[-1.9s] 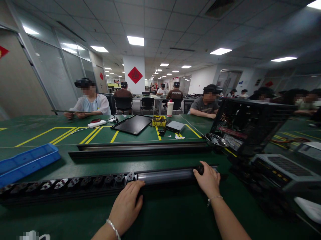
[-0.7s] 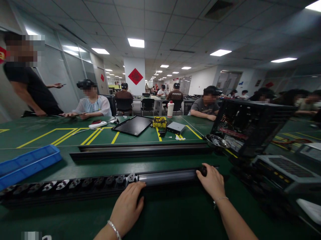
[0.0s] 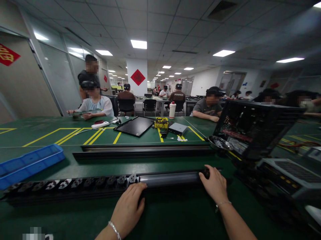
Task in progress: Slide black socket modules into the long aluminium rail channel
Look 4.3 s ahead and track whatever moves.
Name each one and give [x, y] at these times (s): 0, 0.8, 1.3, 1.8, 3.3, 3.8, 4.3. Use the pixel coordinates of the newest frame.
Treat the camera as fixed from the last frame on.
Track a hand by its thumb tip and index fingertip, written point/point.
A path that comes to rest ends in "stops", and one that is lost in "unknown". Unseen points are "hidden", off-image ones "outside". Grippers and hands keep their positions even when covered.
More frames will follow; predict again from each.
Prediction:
black socket module: [206, 173] [207, 173] [208, 173] [209, 173] [212, 171] [213, 171] [215, 172]
right hand: [202, 172]/[205, 167] [203, 172]/[206, 166] [204, 172]/[206, 166] [204, 171]/[207, 166] [208, 171]/[211, 164] [210, 171]/[213, 164] [209, 171]/[216, 166]

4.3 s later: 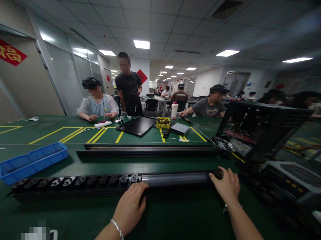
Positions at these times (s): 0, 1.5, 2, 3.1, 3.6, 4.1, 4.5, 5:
black socket module: [218, 174] [222, 174] [223, 174] [222, 174] [222, 175] [224, 174] stops
right hand: [212, 173]/[219, 168] [215, 172]/[222, 169] [216, 172]/[223, 169] [216, 172]/[220, 169] [216, 173]/[217, 170] [217, 172]/[222, 169] [218, 172]/[224, 170] [219, 172]/[225, 171]

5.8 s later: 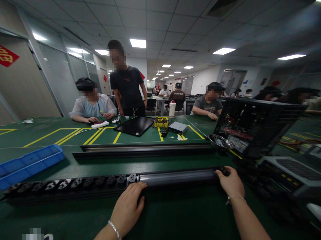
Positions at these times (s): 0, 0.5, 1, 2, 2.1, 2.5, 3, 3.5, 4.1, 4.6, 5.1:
black socket module: [226, 172] [227, 172] [230, 172] [234, 173] [234, 173] [234, 172] [237, 174] [247, 175] hidden hidden hidden
left hand: [140, 196]/[147, 186] [140, 197]/[147, 186] [139, 197]/[147, 187] [139, 196]/[147, 187] [139, 197]/[147, 187] [139, 197]/[147, 186] [140, 196]/[147, 186] [139, 198]/[147, 186] [128, 185]/[129, 174] [130, 184]/[131, 176] [131, 184]/[132, 177]
right hand: [218, 169]/[225, 168] [220, 169]/[227, 168] [222, 167]/[233, 168] [225, 168]/[233, 172] [225, 168]/[233, 172] [225, 168]/[232, 171] [229, 169]/[236, 172] [245, 176]/[249, 171] [207, 169]/[205, 161] [160, 181]/[158, 173] [161, 181]/[159, 172]

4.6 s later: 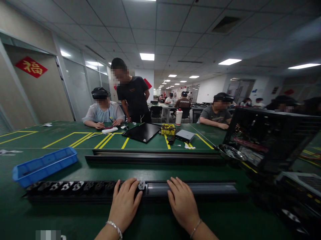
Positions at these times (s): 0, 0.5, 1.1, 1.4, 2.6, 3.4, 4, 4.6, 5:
black socket module: [142, 185] [142, 185] [144, 185] [145, 184] [146, 185] [148, 184] stops
left hand: [139, 191]/[140, 183] [140, 190]/[141, 184] [140, 191]/[141, 185] [144, 195]/[143, 184] [141, 200]/[145, 184] [144, 201]/[146, 186] [146, 202]/[147, 188] stops

